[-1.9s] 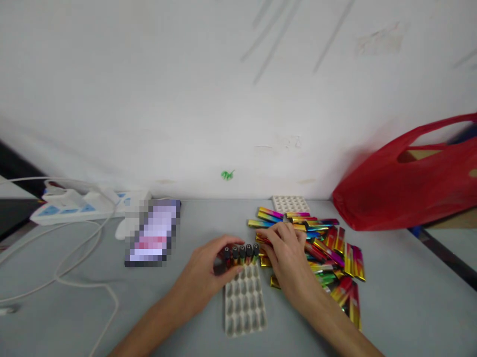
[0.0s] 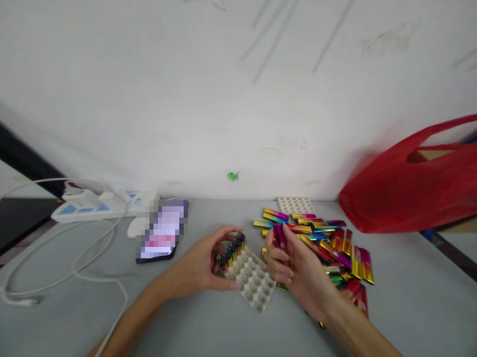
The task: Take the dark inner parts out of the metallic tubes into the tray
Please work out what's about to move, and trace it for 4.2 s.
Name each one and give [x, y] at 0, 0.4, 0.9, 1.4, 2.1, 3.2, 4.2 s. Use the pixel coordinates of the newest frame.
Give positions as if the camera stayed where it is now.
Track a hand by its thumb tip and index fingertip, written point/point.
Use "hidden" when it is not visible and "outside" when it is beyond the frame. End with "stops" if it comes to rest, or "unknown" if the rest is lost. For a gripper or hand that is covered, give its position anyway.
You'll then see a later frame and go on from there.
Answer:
magenta and gold metallic tube: [280, 239] [275, 243] [276, 238] [278, 250] [280, 250] [269, 246] [249, 250]
left hand: [241, 290]/[244, 234] [242, 291]/[245, 236] [240, 300]/[245, 242] [242, 301]/[247, 250] stops
right hand: [281, 223]/[268, 243] [277, 227]/[266, 242] [289, 220]/[267, 234] [275, 232]/[282, 266] [275, 233]/[282, 264] [269, 232]/[265, 252] [251, 256]/[252, 230]

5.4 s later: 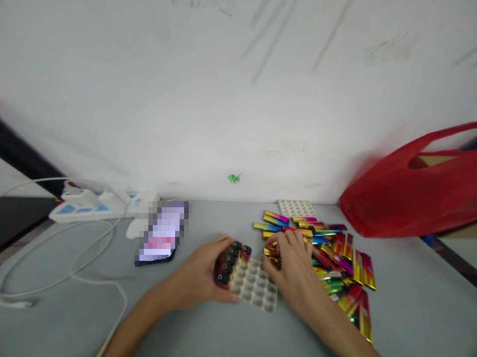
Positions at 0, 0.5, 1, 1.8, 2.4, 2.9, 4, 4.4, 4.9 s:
white slotted plastic tray: [253, 283] [252, 284] [250, 291] [250, 290] [249, 291] [242, 289] [250, 286] stops
green and gold metallic tube: hidden [276, 261] [281, 267] [284, 236] [282, 266] [261, 286] [289, 270] [287, 271] [285, 273]
left hand: [244, 306]/[244, 257] [243, 312]/[246, 258] [240, 315]/[248, 258] [241, 318]/[248, 256] [238, 316]/[247, 257] [239, 317]/[246, 246] [238, 317]/[248, 243] [238, 318]/[243, 235] [236, 319]/[246, 238]
right hand: [268, 254]/[266, 250] [276, 263]/[272, 260] [278, 269]/[274, 267] [291, 237]/[280, 234] [269, 281]/[275, 278] [265, 277]/[252, 298] [290, 253]/[293, 289] [289, 250]/[292, 289] [287, 253]/[287, 291]

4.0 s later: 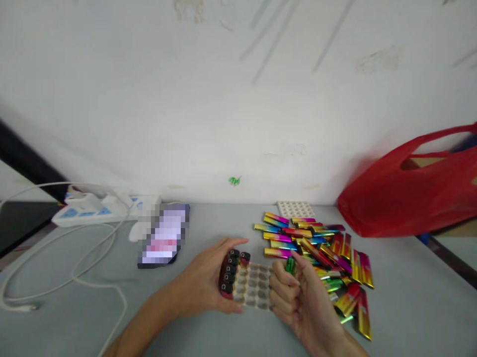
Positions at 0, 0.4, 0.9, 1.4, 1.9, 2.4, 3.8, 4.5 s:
green and gold metallic tube: [290, 269] [287, 270] [286, 272] [277, 276] [265, 284] [250, 277] [243, 267] [243, 267]
red-purple and gold metallic tube: hidden hidden hidden hidden hidden hidden [287, 264] [278, 259]
left hand: [240, 317]/[250, 244] [240, 318]/[244, 236] [239, 319]/[247, 239] [240, 319]/[248, 250] [242, 316]/[245, 268] [240, 320]/[245, 271] stops
right hand: [291, 252]/[294, 287] [290, 250]/[293, 287] [287, 252]/[288, 290] [275, 263]/[269, 265] [264, 277]/[263, 262] [256, 284]/[255, 278] [284, 262]/[275, 254] [281, 255]/[281, 255]

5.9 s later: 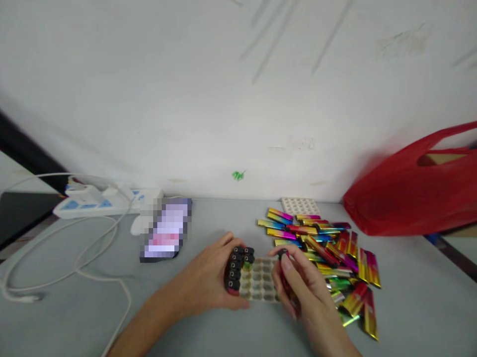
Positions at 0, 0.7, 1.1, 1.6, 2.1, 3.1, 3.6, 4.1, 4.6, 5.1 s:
red-purple and gold metallic tube: [285, 268] [287, 269] [294, 271] [298, 273] [298, 270] [289, 268] [281, 276] [285, 277] stops
left hand: [245, 310]/[248, 268] [246, 310]/[248, 269] [246, 309]/[250, 263] [245, 308]/[250, 261] [251, 319]/[251, 246] [209, 344]/[219, 237] [187, 207]/[190, 196] [172, 218]/[175, 202] [163, 225]/[170, 213] [152, 234]/[158, 218]
right hand: [280, 255]/[267, 259] [288, 254]/[277, 280] [303, 249]/[294, 294] [299, 250]/[300, 292] [303, 249]/[298, 289] [286, 253]/[273, 265] [279, 263]/[262, 265] [283, 261]/[264, 264] [283, 259]/[264, 264] [285, 262]/[265, 266]

